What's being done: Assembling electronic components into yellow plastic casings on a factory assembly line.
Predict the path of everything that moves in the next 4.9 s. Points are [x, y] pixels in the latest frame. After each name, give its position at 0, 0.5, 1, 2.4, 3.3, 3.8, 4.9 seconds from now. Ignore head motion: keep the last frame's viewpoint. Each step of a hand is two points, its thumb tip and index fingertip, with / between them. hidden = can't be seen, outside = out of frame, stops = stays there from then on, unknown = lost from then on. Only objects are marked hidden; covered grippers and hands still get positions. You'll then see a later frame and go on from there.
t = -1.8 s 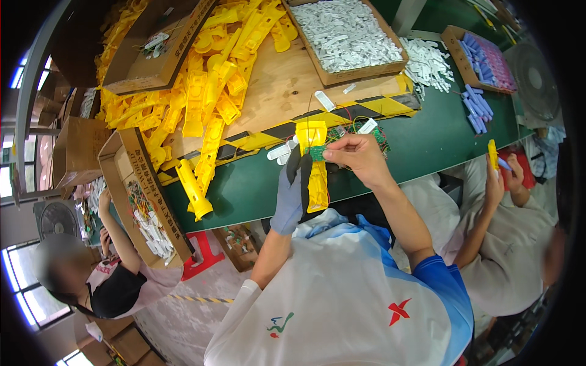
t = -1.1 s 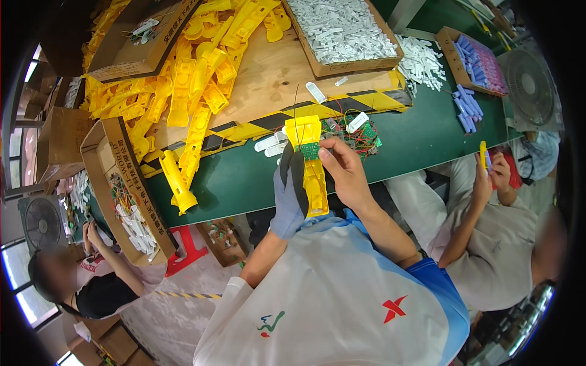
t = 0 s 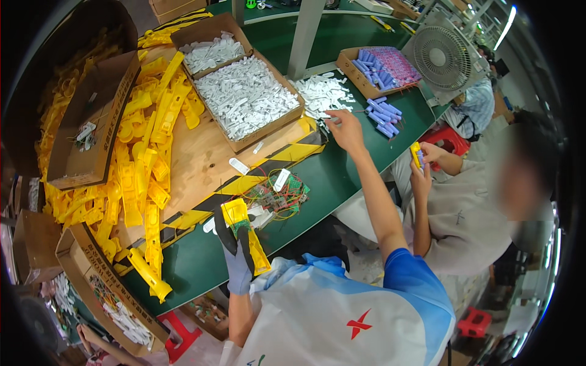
yellow plastic casing: [245, 236] [255, 228] [262, 225] [263, 221] [356, 140] stops
green circuit board with wires: [241, 226] [250, 214] [258, 211] [266, 215] [353, 129] stops
small white plastic piece: [330, 119] [293, 173] [272, 221] [267, 213] hidden hidden hidden
yellow plastic casing: hidden hidden hidden hidden [153, 193] [157, 228] [191, 216]
left hand: [241, 227]/[233, 211] [245, 215]/[238, 199] [250, 223]/[239, 203] [265, 224]/[257, 211] [169, 191]/[150, 196] [169, 257]/[158, 234] [210, 208]/[199, 198]
right hand: [331, 118]/[330, 114] [298, 174]/[291, 174] [273, 228]/[269, 226] [273, 225]/[264, 205] [315, 133]/[314, 129] [242, 175]/[243, 166] [232, 190]/[234, 185]

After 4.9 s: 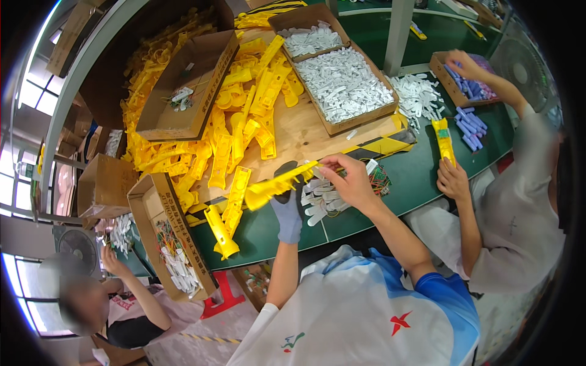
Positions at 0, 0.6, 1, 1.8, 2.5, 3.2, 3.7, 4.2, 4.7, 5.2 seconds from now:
yellow plastic casing: [277, 184] [265, 170] [239, 158] [295, 189] [304, 193] [312, 199] [316, 203] [318, 208] [322, 207] [312, 207]
green circuit board with wires: hidden [345, 193] [353, 198] [315, 195] [328, 194] [325, 196] [320, 193] [318, 195] [322, 197] [308, 198]
left hand: [298, 181]/[289, 170] [281, 175]/[261, 166] [267, 163]/[231, 151] [306, 201]/[304, 185] [319, 206]/[312, 197] [321, 207]/[313, 193] [322, 207]/[300, 179] [307, 201]/[303, 187] [322, 200]/[320, 187] [313, 200]/[288, 180]
right hand: [322, 168]/[324, 164] [329, 198]/[325, 173] [345, 214]/[341, 182] [321, 193]/[313, 189] [330, 187]/[328, 192] [333, 200]/[331, 191] [329, 198]/[328, 189] [326, 201]/[326, 190] [332, 202]/[333, 196] [430, 114]/[433, 112]

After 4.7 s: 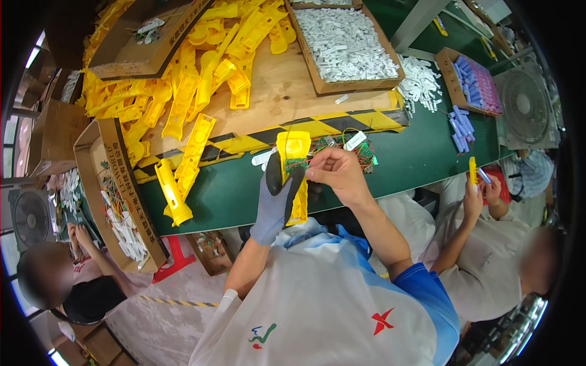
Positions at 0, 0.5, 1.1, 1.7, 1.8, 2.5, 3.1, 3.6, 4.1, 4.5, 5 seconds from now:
yellow plastic casing: [296, 178] [286, 174] [288, 171] [291, 176] [292, 177] [292, 164] [296, 181] [306, 185] [296, 168] [293, 170] [299, 175]
green circuit board with wires: [297, 166] [283, 163] [285, 157] [290, 161] [293, 163] [300, 158] [295, 161] [305, 166] [302, 162] [302, 163] [303, 166]
small white plastic piece: hidden hidden [412, 92] [314, 162] [312, 160] [311, 158] [326, 170] [334, 174] [317, 159] [310, 155] [313, 166]
left hand: [297, 169]/[296, 153] [286, 167]/[257, 140] [285, 158]/[284, 148] [290, 165]/[289, 151] [291, 166]/[290, 152] [298, 168]/[296, 150] [291, 160]/[292, 154] [304, 167]/[305, 162] [298, 169]/[296, 151] stops
right hand: [308, 174]/[310, 166] [426, 102]/[428, 101] [406, 95]/[407, 91] [308, 171]/[307, 169] [307, 171]/[306, 166] [311, 170]/[309, 146] [308, 171]/[311, 164] [314, 172]/[320, 168] [317, 163]/[314, 145] [313, 161]/[313, 143] [311, 178]/[307, 153]

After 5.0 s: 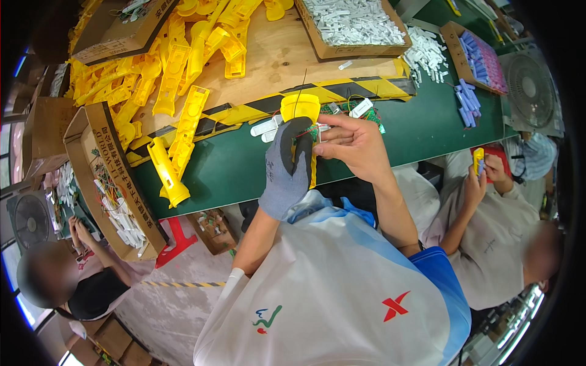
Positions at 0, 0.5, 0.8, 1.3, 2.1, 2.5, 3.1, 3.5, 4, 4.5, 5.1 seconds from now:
yellow plastic casing: [306, 143] [319, 144] [326, 138] [323, 144] [340, 141] [344, 143] [425, 97] [436, 108] [436, 108] hidden hidden
green circuit board with wires: [310, 134] [318, 134] [323, 125] [321, 130] [337, 131] [342, 133] [421, 92] [436, 97] [436, 97] hidden hidden
small white plastic piece: [320, 134] [323, 138] [328, 126] [327, 132] [338, 132] [343, 136] hidden hidden hidden hidden hidden
yellow plastic casing: [192, 113] [192, 113] [192, 113] [192, 113] [192, 113] [192, 113] [192, 113] [192, 114] [192, 121] [257, 156] [294, 131]
left hand: [304, 141]/[303, 121] [312, 147]/[308, 124] [317, 136]/[315, 118] [317, 142]/[314, 123] [323, 142]/[324, 125] [325, 142]/[330, 123] [319, 166]/[310, 124] [204, 121]/[182, 108] [196, 129]/[175, 115] [262, 165]/[241, 140] [304, 145]/[282, 116]
right hand: [318, 147]/[312, 120] [323, 153]/[320, 127] [327, 139]/[325, 116] [323, 147]/[324, 124] [340, 147]/[341, 125] [344, 149]/[346, 126] [412, 112]/[425, 98] [393, 93]/[399, 86] [304, 118]/[302, 104] [363, 105]/[368, 93] [374, 65]/[378, 54]

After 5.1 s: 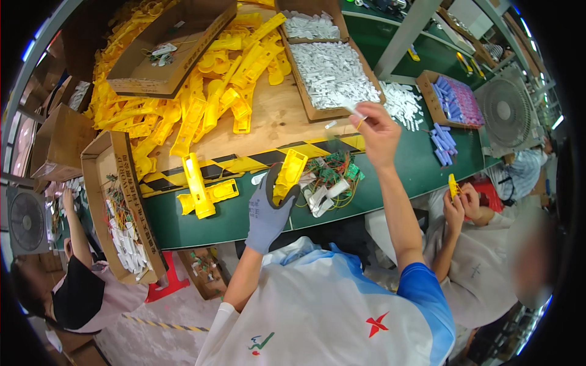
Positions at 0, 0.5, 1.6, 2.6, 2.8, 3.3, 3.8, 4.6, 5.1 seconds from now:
yellow plastic casing: [287, 178] [277, 162] [300, 182] [240, 144] [277, 177] [288, 189] [295, 192] [299, 193] [302, 191]
green circuit board with wires: hidden hidden hidden [326, 188] [306, 181] [297, 188] [299, 181] [303, 182] [305, 184]
left hand: [294, 191]/[277, 167] [281, 177]/[266, 149] [285, 192]/[305, 165] [256, 162]/[233, 141] [285, 190]/[265, 161] [292, 195]/[271, 165] [298, 199]/[279, 166] [298, 198]/[284, 167] [298, 191]/[296, 174]
right hand: [350, 123]/[352, 113] [323, 147]/[323, 129] [321, 195]/[304, 180] [330, 197]/[327, 184] [310, 171]/[307, 174] [307, 192]/[304, 189] [309, 183]/[306, 177] [313, 185]/[310, 180] [314, 188]/[311, 182]

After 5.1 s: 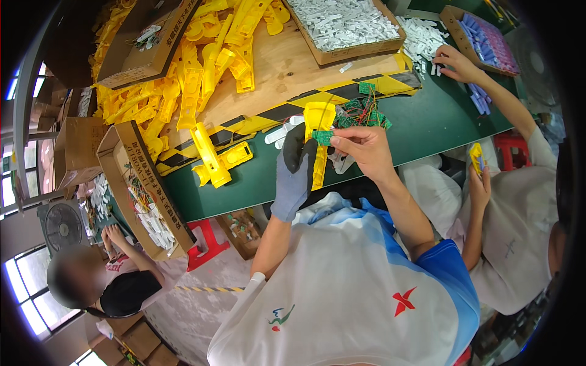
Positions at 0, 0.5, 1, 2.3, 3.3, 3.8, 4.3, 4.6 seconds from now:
yellow plastic casing: [319, 146] [315, 153] [308, 154] [315, 135] [326, 146] [328, 133] [327, 135] [325, 141]
green circuit board with wires: [322, 137] [313, 138] [306, 143] [319, 128] [326, 132] [332, 127] [333, 129] [327, 129]
left hand: [315, 146]/[311, 127] [303, 146]/[306, 138] [311, 147]/[305, 136] [320, 139]/[314, 120] [328, 143]/[322, 125] [328, 141]/[328, 118] [331, 143]/[327, 119] [326, 139]/[323, 120]
right hand: [333, 141]/[330, 135] [326, 142]/[323, 129] [325, 146]/[321, 137] [335, 140]/[332, 134] [337, 145]/[335, 121] [341, 136]/[338, 123] [338, 139]/[336, 122] [338, 145]/[331, 123]

